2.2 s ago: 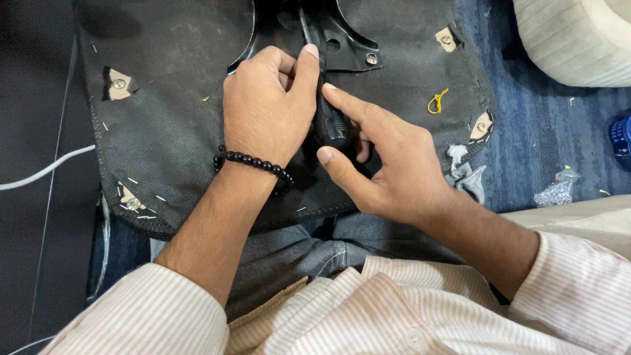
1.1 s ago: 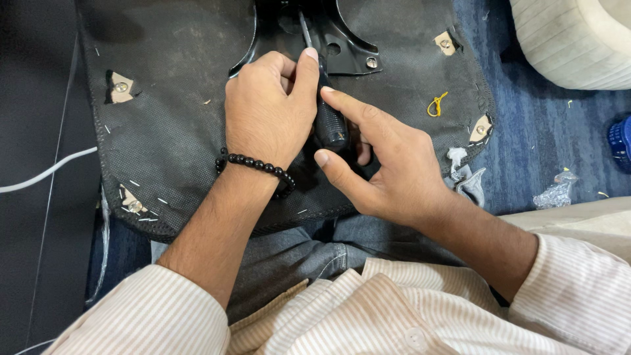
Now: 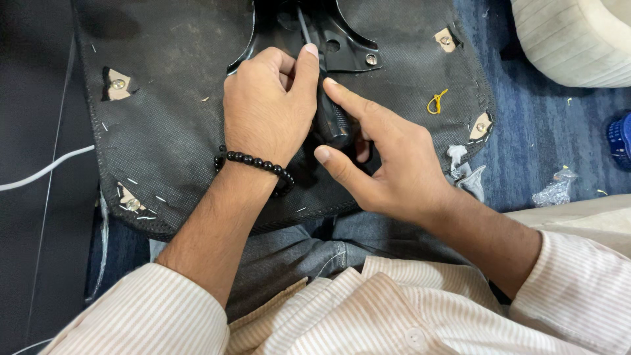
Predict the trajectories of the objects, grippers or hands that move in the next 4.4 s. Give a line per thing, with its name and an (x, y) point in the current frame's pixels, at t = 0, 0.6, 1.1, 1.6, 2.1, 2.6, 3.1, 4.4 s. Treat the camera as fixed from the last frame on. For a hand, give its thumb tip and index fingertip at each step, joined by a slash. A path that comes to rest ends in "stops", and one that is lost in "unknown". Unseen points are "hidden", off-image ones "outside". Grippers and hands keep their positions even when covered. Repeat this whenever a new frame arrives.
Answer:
right hand: (322, 157)/(333, 81) (316, 162)/(336, 77) (318, 153)/(344, 90) (317, 159)/(338, 82) (315, 157)/(340, 86) (327, 159)/(327, 87) stops

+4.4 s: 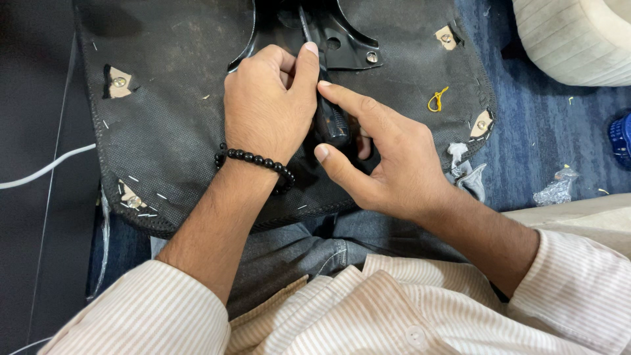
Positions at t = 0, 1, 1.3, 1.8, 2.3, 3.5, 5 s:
right hand: (321, 154)/(325, 83) (322, 157)/(326, 86) (321, 157)/(326, 86) (322, 156)/(325, 85) (322, 155)/(325, 83) (320, 155)/(338, 83) (321, 156)/(337, 76)

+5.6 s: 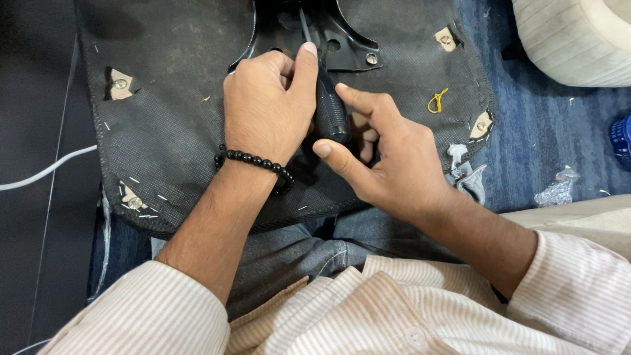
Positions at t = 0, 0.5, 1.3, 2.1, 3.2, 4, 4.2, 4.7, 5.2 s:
right hand: (320, 152)/(347, 84) (322, 154)/(332, 76) (323, 153)/(331, 76) (321, 156)/(344, 84) (322, 158)/(331, 77) (320, 159)/(337, 77) (320, 154)/(333, 76) (321, 147)/(350, 84) (321, 158)/(333, 81)

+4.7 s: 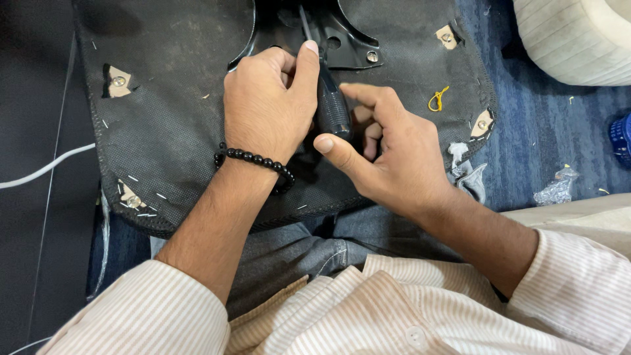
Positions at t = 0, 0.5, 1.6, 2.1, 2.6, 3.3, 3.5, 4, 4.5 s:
right hand: (321, 146)/(350, 83) (322, 157)/(333, 80) (321, 159)/(334, 82) (317, 156)/(343, 77) (319, 153)/(343, 84) (316, 156)/(339, 75) (316, 156)/(338, 77) (321, 147)/(345, 101) (316, 157)/(344, 81)

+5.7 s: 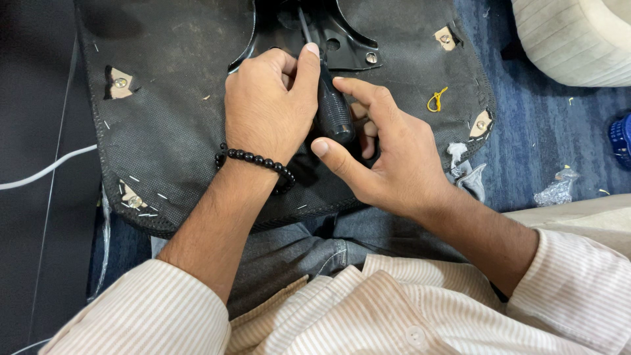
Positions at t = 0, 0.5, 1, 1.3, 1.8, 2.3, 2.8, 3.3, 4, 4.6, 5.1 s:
right hand: (317, 151)/(343, 79) (321, 146)/(347, 96) (324, 155)/(337, 76) (321, 149)/(342, 85) (322, 151)/(344, 83) (322, 159)/(338, 81) (324, 156)/(331, 84) stops

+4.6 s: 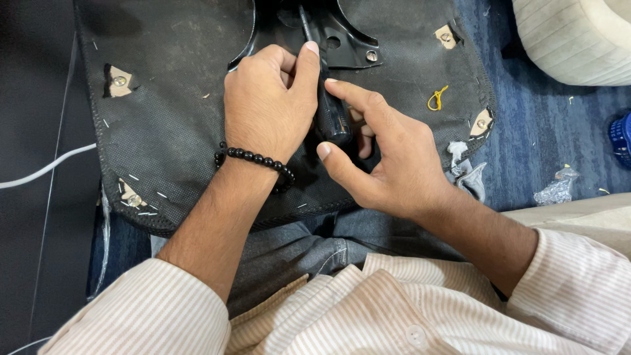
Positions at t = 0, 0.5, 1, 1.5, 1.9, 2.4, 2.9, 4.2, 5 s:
right hand: (325, 152)/(332, 81) (325, 152)/(332, 81) (325, 155)/(333, 83) (326, 155)/(333, 83) (324, 156)/(335, 84) (323, 148)/(350, 86) (318, 157)/(344, 75) (319, 155)/(330, 84) (319, 156)/(330, 84)

